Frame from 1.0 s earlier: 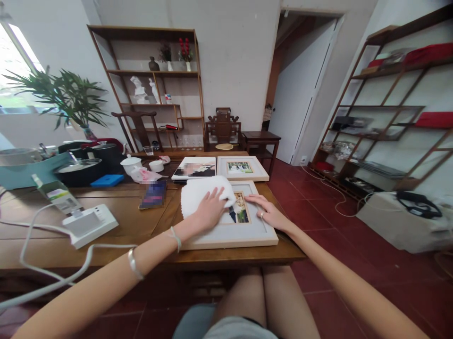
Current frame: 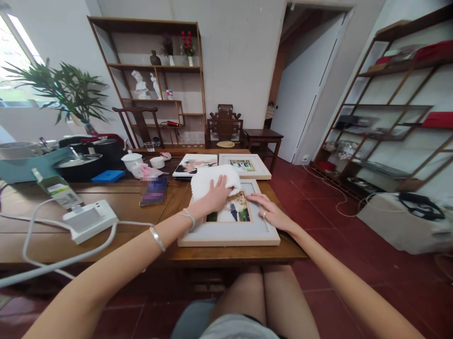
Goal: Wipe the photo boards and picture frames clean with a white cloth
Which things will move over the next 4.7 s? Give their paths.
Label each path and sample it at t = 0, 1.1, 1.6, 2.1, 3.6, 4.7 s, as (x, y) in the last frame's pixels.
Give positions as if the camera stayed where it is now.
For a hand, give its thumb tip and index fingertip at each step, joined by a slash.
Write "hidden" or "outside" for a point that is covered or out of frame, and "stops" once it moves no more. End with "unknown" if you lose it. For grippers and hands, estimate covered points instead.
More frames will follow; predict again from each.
white cloth: (215, 183) (239, 182) (222, 187) (231, 220) (202, 195) (203, 192)
left hand: (224, 197)/(233, 190) (244, 195)/(255, 196) (231, 201)/(240, 202) (243, 248)/(252, 245) (215, 210)/(221, 203) (223, 202)/(224, 198)

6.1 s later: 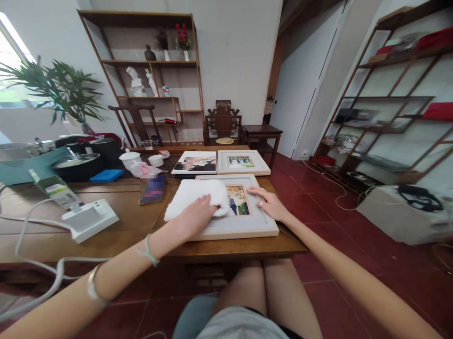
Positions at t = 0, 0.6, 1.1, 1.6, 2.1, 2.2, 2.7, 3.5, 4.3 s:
white cloth: (198, 199) (204, 178) (208, 219) (221, 211) (203, 186) (212, 181) (204, 182) (231, 194) (214, 181)
left hand: (204, 212)/(213, 210) (215, 191)/(218, 190) (231, 235)/(230, 237) (236, 231)/(240, 231) (222, 195)/(224, 196) (231, 192)/(232, 192) (220, 188)/(217, 188) (246, 209)/(248, 211) (224, 195)/(232, 192)
right hand: (259, 203)/(246, 192) (260, 204)/(246, 192) (259, 204)/(246, 192) (260, 205)/(246, 192) (260, 205)/(246, 192) (260, 206)/(246, 192) (260, 206)/(246, 192) (258, 204)/(253, 181) (259, 205)/(246, 192)

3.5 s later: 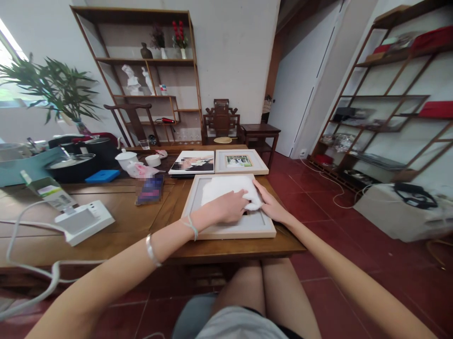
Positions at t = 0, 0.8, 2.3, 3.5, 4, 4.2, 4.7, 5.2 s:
white cloth: (229, 194) (212, 181) (205, 194) (205, 175) (224, 212) (214, 194) (218, 203) (219, 183)
left hand: (244, 209)/(246, 211) (222, 196)/(230, 192) (210, 208)/(222, 206) (217, 189)/(223, 185) (240, 233)/(247, 226) (229, 208)/(237, 201) (236, 219)/(238, 220) (234, 195)/(240, 190)
right hand: (256, 204)/(251, 181) (257, 205)/(244, 192) stops

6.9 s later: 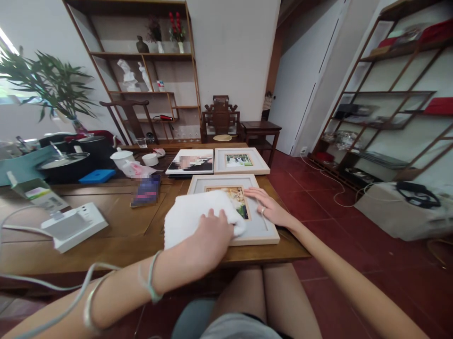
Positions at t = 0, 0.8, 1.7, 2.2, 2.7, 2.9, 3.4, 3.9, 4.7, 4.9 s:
white cloth: (202, 217) (224, 215) (187, 179) (198, 210) (192, 182) (190, 205) (190, 182) (201, 218) (199, 208) (203, 221)
left hand: (224, 235)/(231, 229) (249, 241)/(245, 236) (199, 188)/(203, 183) (208, 229)/(220, 224) (210, 194)/(213, 192) (208, 220)/(216, 217) (209, 193)/(210, 189) (223, 235)/(230, 232) (219, 224)/(221, 223) (226, 236)/(223, 235)

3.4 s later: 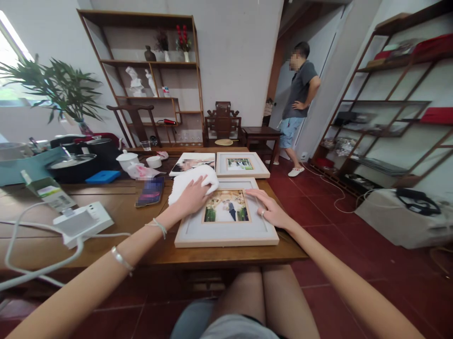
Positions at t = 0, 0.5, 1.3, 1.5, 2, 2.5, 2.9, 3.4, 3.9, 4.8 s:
white cloth: (193, 184) (204, 218) (202, 209) (206, 221) (202, 183) (213, 214) (212, 186) (222, 211) (224, 207) (235, 183)
left hand: (211, 194)/(212, 191) (224, 234)/(231, 232) (220, 224)/(222, 224) (227, 235)/(224, 235) (218, 195)/(221, 191) (232, 232)/(237, 227) (227, 202)/(231, 197) (240, 229)/(246, 223) (239, 226)/(246, 221) (249, 195)/(254, 195)

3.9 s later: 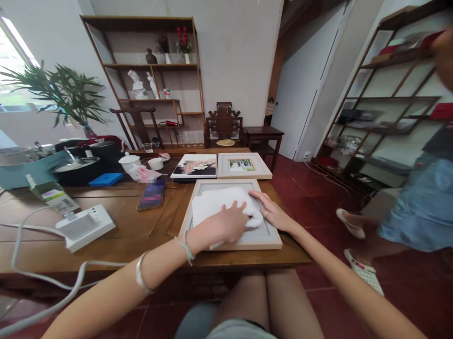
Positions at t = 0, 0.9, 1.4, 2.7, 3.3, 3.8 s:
white cloth: (225, 209) (237, 184) (201, 189) (231, 204) (203, 194) (201, 218)
left hand: (241, 229)/(249, 223) (251, 197)/(256, 197) (210, 204)/(218, 202) (251, 226)/(255, 219) (219, 209)/(223, 201) (208, 239)/(228, 229)

